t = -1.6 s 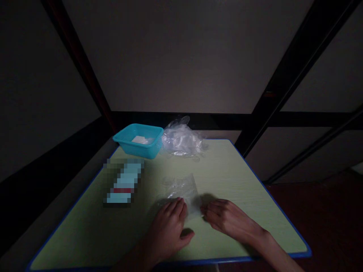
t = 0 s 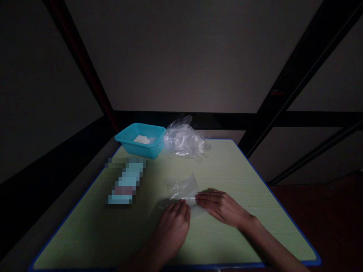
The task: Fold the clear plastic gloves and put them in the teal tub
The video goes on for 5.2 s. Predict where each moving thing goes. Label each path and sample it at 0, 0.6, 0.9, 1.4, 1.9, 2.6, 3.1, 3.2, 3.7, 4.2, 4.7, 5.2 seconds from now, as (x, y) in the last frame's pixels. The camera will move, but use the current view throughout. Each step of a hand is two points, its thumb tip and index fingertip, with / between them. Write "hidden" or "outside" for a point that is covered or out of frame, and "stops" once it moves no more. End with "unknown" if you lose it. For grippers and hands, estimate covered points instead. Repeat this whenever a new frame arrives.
clear plastic glove: (183, 195) (184, 196) (183, 194) (181, 187) (181, 188) (180, 189) (181, 188) (181, 188) (180, 188) (181, 188) (184, 187) (182, 184)
left hand: (181, 217)/(189, 208) (169, 222)/(177, 207) (161, 216)/(166, 200) (163, 200)/(164, 188) (159, 203)/(164, 189) (155, 201)/(162, 185) (173, 172)/(172, 168) (173, 172)/(172, 168) (170, 176)/(168, 172) (161, 180)/(166, 177) (169, 180)/(176, 176) (200, 207)/(203, 188)
right hand: (203, 209)/(194, 203) (202, 206)/(195, 204) (199, 195)/(204, 204) (193, 180)/(198, 189) (195, 181)/(196, 185) (197, 183)/(195, 186) (197, 181)/(195, 185) (196, 181)/(194, 185) (197, 181)/(195, 183) (197, 180)/(195, 180) (199, 173)/(199, 174) (202, 173)/(200, 173)

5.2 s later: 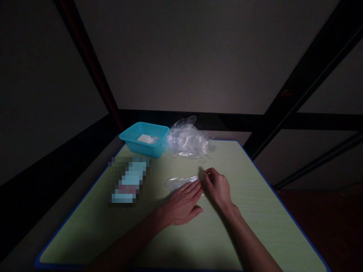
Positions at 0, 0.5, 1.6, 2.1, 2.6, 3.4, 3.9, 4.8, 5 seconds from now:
left hand: (203, 210)/(206, 190) (203, 210)/(205, 194) (184, 199)/(182, 181) (174, 197)/(172, 180) (183, 211)/(189, 197) (181, 201)/(190, 186) (189, 183)/(188, 181) (186, 173)/(178, 168) (185, 173)/(181, 169)
right hand: (206, 174)/(203, 175) (202, 175)/(196, 174) (192, 200)/(189, 182) (191, 200)/(189, 182) (194, 182)/(190, 172) (197, 183)/(190, 173) (196, 171)/(196, 154) (197, 172)/(201, 174) (196, 174)/(197, 174)

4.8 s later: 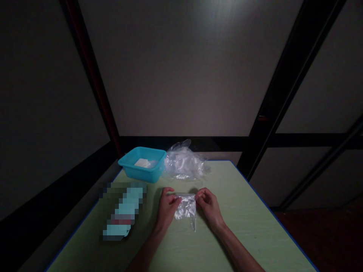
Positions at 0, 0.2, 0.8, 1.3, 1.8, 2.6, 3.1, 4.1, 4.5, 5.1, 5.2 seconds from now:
left hand: (183, 197)/(176, 192) (183, 198)/(178, 193) (184, 200)/(183, 196) (183, 200)/(183, 194) (184, 200)/(183, 195) (183, 200)/(182, 194) (183, 200)/(183, 194) (182, 200)/(182, 193) (186, 200)/(183, 193) (182, 190)/(182, 198) (185, 196)/(182, 200)
right hand: (194, 196)/(198, 197) (193, 198)/(194, 197) (192, 200)/(192, 196) (191, 199)/(192, 195) (191, 200)/(190, 194) (192, 199)/(192, 196) (193, 196)/(194, 187) (191, 200)/(190, 199) (193, 199)/(197, 199) (195, 195)/(201, 196) (194, 195)/(200, 196)

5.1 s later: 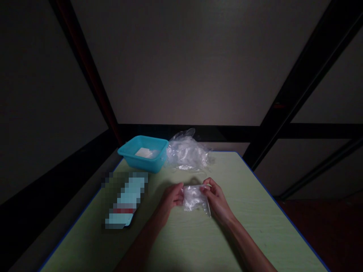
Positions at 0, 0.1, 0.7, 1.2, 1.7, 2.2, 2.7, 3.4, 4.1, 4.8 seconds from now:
clear plastic glove: (195, 198) (195, 198) (191, 194) (192, 192) (191, 191) (192, 189) (198, 195) (194, 207) (189, 200) (157, 183)
left hand: (184, 182)/(185, 190) (189, 189)/(185, 192) (187, 190)/(183, 190) (191, 194)/(187, 189) (188, 193)/(183, 192) (187, 198)/(192, 198) (187, 206)/(194, 188) (187, 202)/(187, 198) (179, 196)/(185, 192) (149, 180)/(154, 175)
right hand: (199, 188)/(205, 189) (198, 188)/(204, 189) (197, 190)/(202, 185) (199, 188)/(205, 187) (199, 189)/(199, 189) (200, 185)/(194, 187) (204, 183)/(201, 189) (193, 191)/(197, 204) (188, 183)/(193, 195) (171, 164)/(172, 170)

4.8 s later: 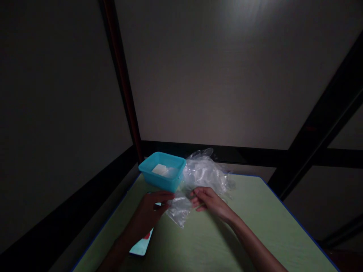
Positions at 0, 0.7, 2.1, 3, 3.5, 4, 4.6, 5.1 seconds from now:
clear plastic glove: (178, 209) (157, 197) (176, 181) (177, 184) (176, 179) hidden hidden (169, 171)
clear plastic glove: hidden hidden hidden hidden hidden (203, 184) (208, 192) (214, 238)
left hand: (170, 204)/(175, 199) (145, 193)/(150, 186) (179, 173)/(178, 168) (182, 182)/(183, 178) (180, 179)/(181, 176) (182, 170)/(181, 167) (173, 179)/(173, 176) (187, 217)/(191, 206)
right hand: (192, 188)/(191, 194) (177, 180)/(179, 171) (183, 186)/(185, 177) (182, 181)/(185, 174) (182, 174)/(184, 170) (200, 195)/(200, 184) (217, 204)/(212, 193) (238, 224)/(232, 223)

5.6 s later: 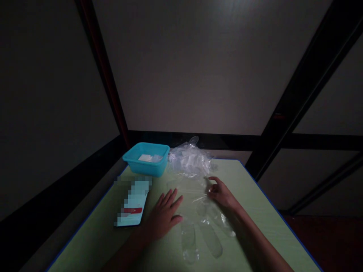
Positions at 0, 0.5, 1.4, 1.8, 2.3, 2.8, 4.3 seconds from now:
clear plastic glove: (196, 212) (196, 221) (198, 229) (202, 232) (196, 216) (198, 222) (196, 219)
left hand: (179, 218)/(183, 198) (186, 220)/(191, 208) (194, 224)/(200, 199) (200, 225)/(208, 202) (196, 260)/(207, 234) (206, 213)/(207, 197) (194, 194)/(198, 191)
right hand: (207, 193)/(206, 180) (206, 191)/(203, 183) (225, 257)/(202, 201) (215, 208)/(208, 191) (226, 216)/(219, 208) (206, 203)/(201, 190) (212, 204)/(209, 194)

